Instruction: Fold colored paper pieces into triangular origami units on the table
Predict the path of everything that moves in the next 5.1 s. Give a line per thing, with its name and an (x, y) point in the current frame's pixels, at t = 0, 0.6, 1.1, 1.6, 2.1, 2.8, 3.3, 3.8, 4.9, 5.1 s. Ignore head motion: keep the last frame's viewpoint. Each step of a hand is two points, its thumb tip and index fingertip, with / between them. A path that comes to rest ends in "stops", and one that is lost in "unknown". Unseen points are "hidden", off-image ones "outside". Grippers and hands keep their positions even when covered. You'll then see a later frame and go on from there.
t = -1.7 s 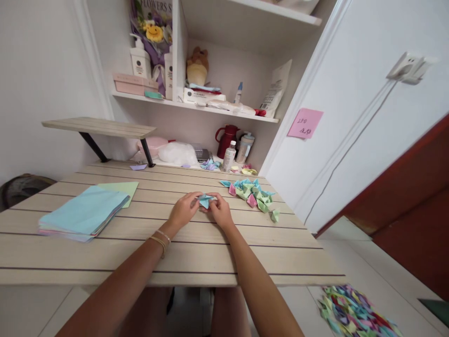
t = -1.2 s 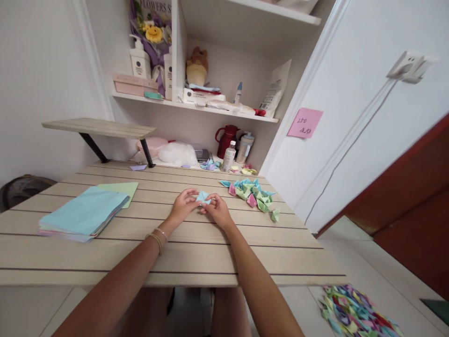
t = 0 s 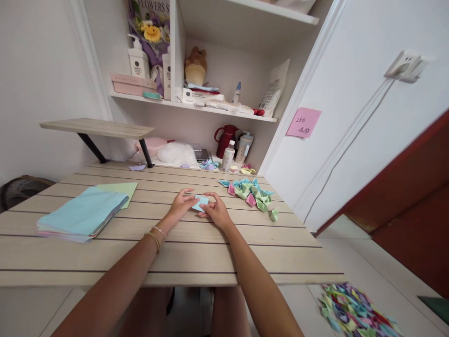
left hand: (199, 200)/(194, 192) (197, 199)/(194, 196) (197, 201)/(196, 199) (199, 201)/(198, 197) (202, 207)/(201, 206) (202, 206)/(201, 202) (198, 199)/(196, 199) (202, 207)/(201, 203) (201, 203)/(203, 202) (201, 204)/(201, 200)
right hand: (202, 206)/(204, 196) (204, 203)/(203, 199) (208, 201)/(207, 198) (208, 201)/(207, 198) (207, 201)/(204, 204) (209, 199)/(208, 198) (209, 198)/(209, 200) (205, 204)/(204, 203) stops

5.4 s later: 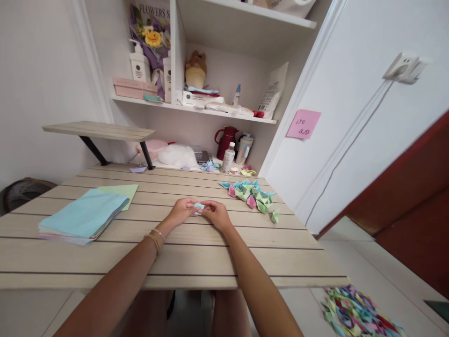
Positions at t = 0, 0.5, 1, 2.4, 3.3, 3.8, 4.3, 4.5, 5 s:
right hand: (201, 212)/(201, 205) (205, 206)/(204, 201) (206, 209)/(205, 210) (205, 208)/(203, 210) (208, 203)/(207, 205) (203, 206)/(203, 201) (202, 209)/(203, 208) stops

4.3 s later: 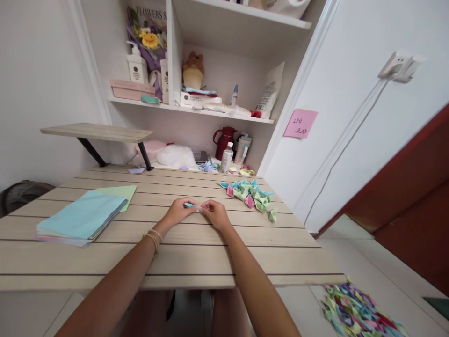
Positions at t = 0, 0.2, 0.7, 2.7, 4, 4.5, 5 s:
light blue square paper sheet: (83, 214) (83, 214) (83, 214) (83, 214) (79, 215) (188, 200) (200, 197)
left hand: (200, 209)/(198, 207) (198, 206)/(196, 207) (199, 209)/(199, 206) (189, 199)/(191, 199) (192, 201)/(193, 202) unknown
right hand: (201, 209)/(202, 208) (200, 210)/(202, 205) (201, 210)/(203, 208) (112, 215)/(109, 217) (108, 214)/(109, 214) (203, 201)/(197, 198) (215, 202)/(213, 200)

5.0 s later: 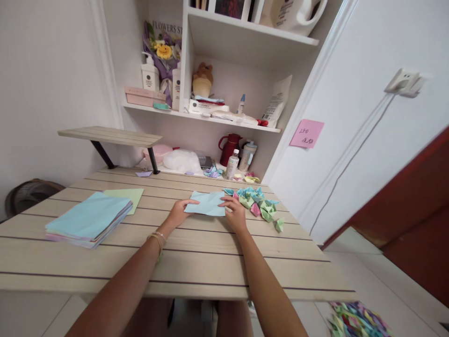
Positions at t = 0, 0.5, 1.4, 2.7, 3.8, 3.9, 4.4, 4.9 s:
light blue square paper sheet: (207, 203) (204, 197) (200, 197) (203, 194) (207, 201) (207, 200) (208, 199) (208, 209)
left hand: (199, 214)/(200, 205) (194, 200)/(185, 195) (200, 204)/(197, 199) (199, 202)/(201, 202) (203, 210)/(201, 196) (203, 209)/(201, 196) (204, 209)/(199, 195) (203, 209)/(202, 210)
right hand: (223, 209)/(220, 207) (219, 205)/(228, 193) (211, 212)/(210, 208) (212, 211)/(213, 208) (212, 216)/(210, 206) (214, 211)/(213, 205) (215, 208)/(217, 201) (215, 206)/(212, 206)

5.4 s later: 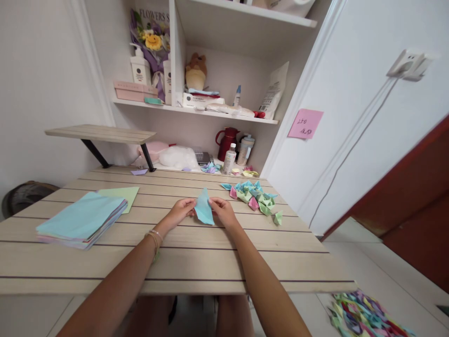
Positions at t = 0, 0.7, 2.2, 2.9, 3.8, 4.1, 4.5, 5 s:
light blue square paper sheet: (204, 209) (204, 215) (205, 206) (205, 209) (198, 196) (201, 196) (203, 198) (204, 202)
left hand: (198, 204)/(200, 206) (200, 207)/(201, 207) (200, 207)/(199, 203) (198, 205)/(197, 198) (199, 205)/(196, 198) (201, 207)/(199, 200) (191, 196)/(194, 193) (197, 201)/(196, 200)

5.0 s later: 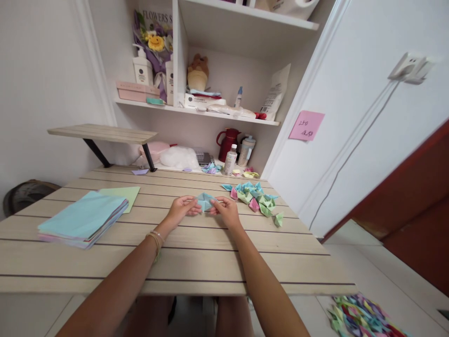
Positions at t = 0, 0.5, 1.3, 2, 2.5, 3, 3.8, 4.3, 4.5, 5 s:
light blue square paper sheet: (205, 202) (204, 200) (203, 205) (206, 208) (203, 212) (201, 209) (203, 210) (204, 203) stops
right hand: (213, 202)/(212, 202) (212, 202)/(212, 201) (209, 206)/(207, 201) stops

